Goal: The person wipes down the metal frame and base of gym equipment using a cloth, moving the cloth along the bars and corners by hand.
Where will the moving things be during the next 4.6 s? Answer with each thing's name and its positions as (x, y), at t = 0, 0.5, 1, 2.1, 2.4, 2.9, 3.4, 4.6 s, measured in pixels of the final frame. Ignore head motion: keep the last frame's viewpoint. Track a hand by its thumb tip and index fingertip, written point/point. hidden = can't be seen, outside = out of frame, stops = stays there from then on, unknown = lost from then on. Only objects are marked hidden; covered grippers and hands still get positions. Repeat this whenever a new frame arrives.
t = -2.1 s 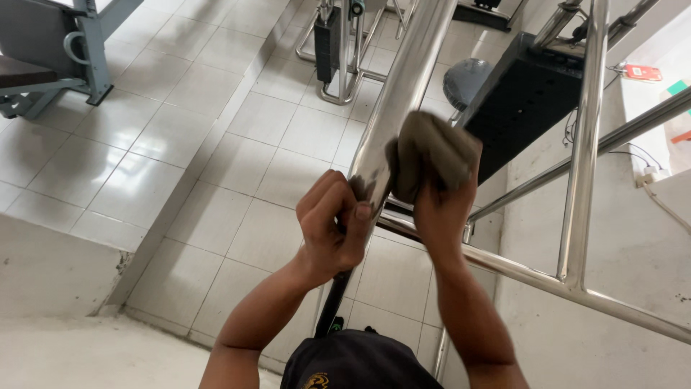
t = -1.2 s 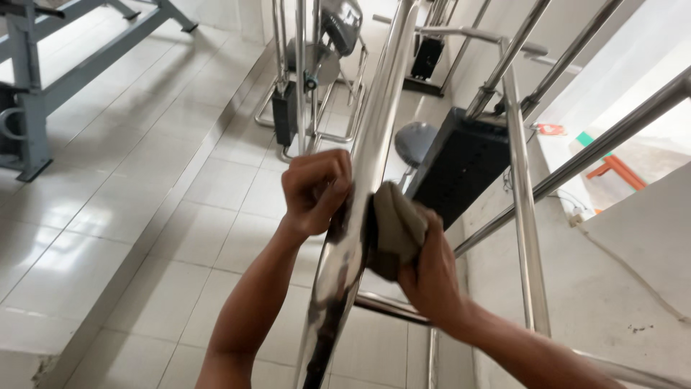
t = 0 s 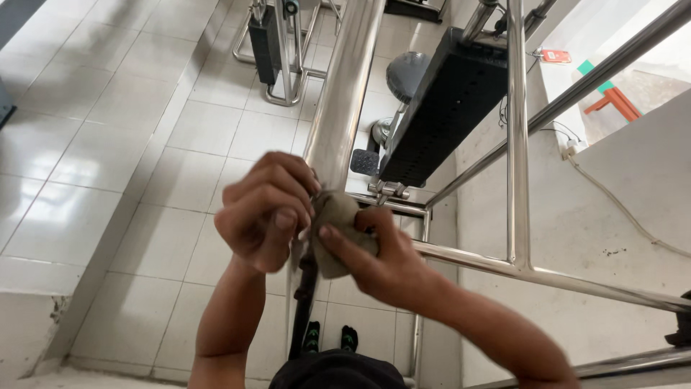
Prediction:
olive-brown cleaning cloth: (339, 231) (315, 307) (355, 280) (317, 298) (307, 344) (387, 251) (550, 275) (488, 286)
left hand: (287, 204)/(299, 216) (295, 294)/(300, 295) (260, 302)/(269, 303) (274, 288)/(280, 295) (273, 301)/(275, 305) (380, 287)/(383, 280) (381, 274)/(390, 262) (435, 239)/(434, 242)
right hand: (333, 250)/(313, 236) (315, 325)/(297, 329) (348, 288)/(374, 289) (310, 326)/(296, 333) (309, 367)/(294, 368) (360, 276)/(353, 273) (540, 275)/(532, 265) (472, 287)/(477, 278)

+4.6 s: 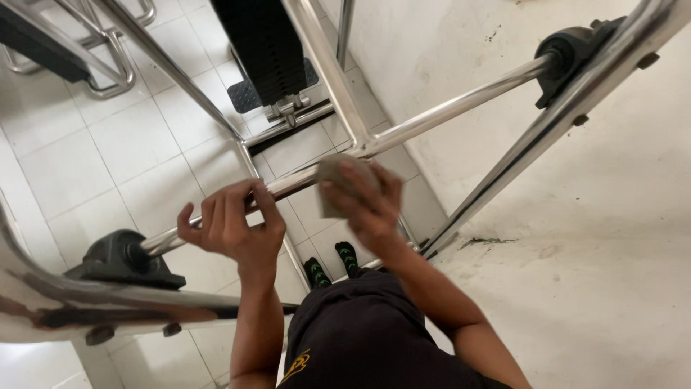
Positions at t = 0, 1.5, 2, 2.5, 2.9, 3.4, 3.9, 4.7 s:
olive-brown cleaning cloth: (345, 184) (391, 157) (457, 201) (501, 196) (453, 216) (411, 268) (480, 242) (467, 226)
left hand: (257, 180)/(259, 183) (263, 172)/(261, 192) (315, 203)/(309, 205) (453, 173)/(457, 170) (421, 186)/(414, 184) (382, 194)/(384, 194) (439, 188)/(440, 190) (475, 200)/(479, 218)
right hand: (335, 193)/(328, 185) (423, 173)/(380, 153) (457, 210)/(471, 191) (501, 202)/(515, 188) (454, 215)/(467, 215) (413, 264)/(418, 267) (469, 246)/(491, 249) (458, 232)/(478, 230)

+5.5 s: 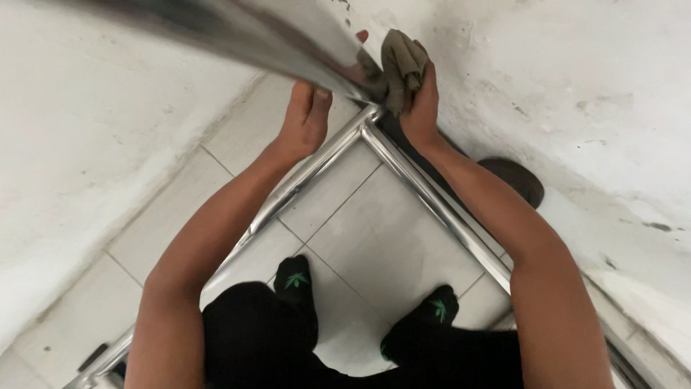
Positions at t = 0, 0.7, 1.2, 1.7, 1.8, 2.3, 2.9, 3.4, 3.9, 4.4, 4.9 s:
olive-brown cleaning cloth: (403, 68) (360, 115) (326, 138) (340, 82) (350, 82) (339, 113) (316, 144) (339, 123) (320, 135) (384, 154) (363, 118)
left hand: (324, 83)/(333, 78) (276, 178)/(269, 169) (271, 152)/(269, 144) (296, 107)/(290, 72) (324, 111)/(314, 66) (319, 168)/(323, 150) (287, 154)/(288, 147) (242, 173)/(250, 176) (242, 175)/(248, 180) stops
right hand: (409, 83)/(416, 48) (368, 126)/(363, 110) (331, 152)/(309, 143) (340, 106)/(323, 87) (348, 111)/(338, 93) (351, 128)/(336, 114) (322, 158)/(314, 141) (350, 136)/(343, 108) (327, 143)/(312, 137) (397, 159)/(371, 164) (361, 145)/(359, 145)

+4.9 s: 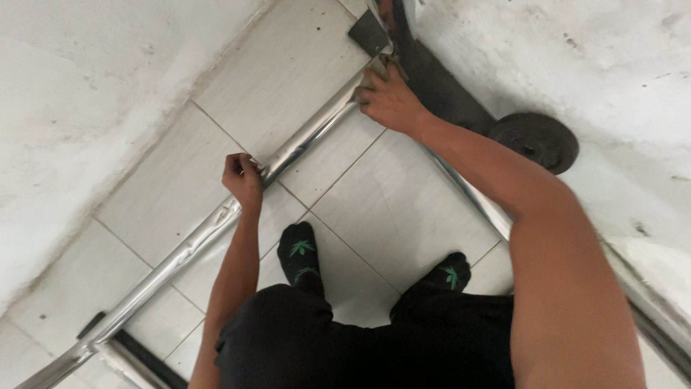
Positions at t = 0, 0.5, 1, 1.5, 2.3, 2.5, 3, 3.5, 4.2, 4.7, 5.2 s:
olive-brown cleaning cloth: (377, 73) (450, 167) (370, 100) (383, 72) (442, 129) (468, 159) (498, 188) (402, 78) (547, 244) (506, 194) (432, 144)
left hand: (244, 153)/(250, 157) (242, 155)/(250, 160) (265, 153)/(264, 159) (271, 153)/(268, 159) (360, 122)/(370, 98) (383, 127)/(401, 86) (378, 128)/(401, 87) (385, 132)/(399, 77) (381, 134)/(410, 99) stops
right hand: (376, 107)/(372, 107) (451, 199)/(453, 195) (378, 109)/(383, 85) (399, 85)/(407, 60) (459, 153)/(445, 122) (483, 183)/(472, 149) (504, 207)/(511, 187) (415, 87)/(419, 54) (547, 255)/(552, 232) (502, 199)/(503, 189) (424, 163)/(418, 158)

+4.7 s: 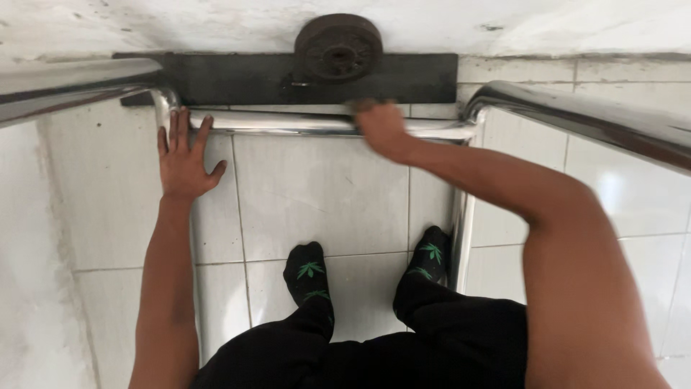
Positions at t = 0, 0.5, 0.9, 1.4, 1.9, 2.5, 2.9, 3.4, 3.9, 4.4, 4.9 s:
olive-brown cleaning cloth: (365, 111) (264, 134) (417, 139) (326, 152) (181, 148) (360, 152) (447, 157) (530, 137) (475, 213) (454, 203) (471, 153)
left hand: (222, 164)/(207, 119) (218, 162)/(204, 117) (197, 160)/(189, 125) (162, 151)/(159, 163) (153, 150)/(153, 167) (152, 154)/(155, 166) (153, 162)/(158, 175) (285, 130)/(285, 113) (400, 145)/(406, 139) (394, 120)/(395, 114) (390, 112)/(391, 110)
right hand: (366, 118)/(360, 109) (275, 155)/(264, 156) (432, 157)/(407, 156) (339, 162)/(319, 156) (193, 146)/(171, 143) (374, 161)/(352, 155) (456, 171)/(442, 157) (545, 154)/(559, 125) (493, 226)/(467, 208) (463, 205)/(457, 192) (487, 165)/(487, 142)

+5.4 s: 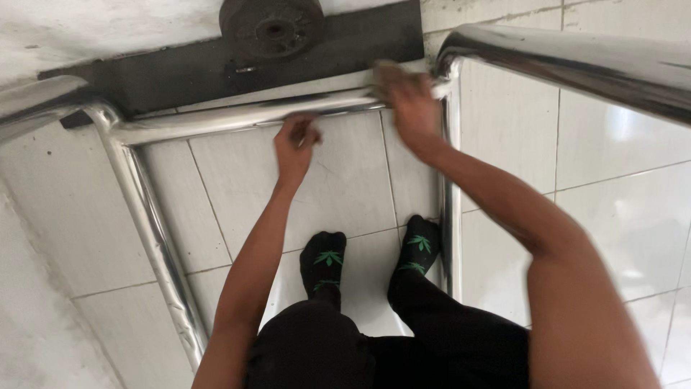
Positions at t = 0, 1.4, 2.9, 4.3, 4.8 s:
olive-brown cleaning cloth: (387, 81) (101, 169) (100, 151) (168, 346) (105, 138)
left hand: (313, 127)/(315, 119) (159, 299)/(138, 299) outside outside outside
right hand: (402, 98)/(382, 74) (134, 161)/(72, 156) (112, 151)/(77, 143) (185, 346)/(175, 356) (134, 141)/(77, 134)

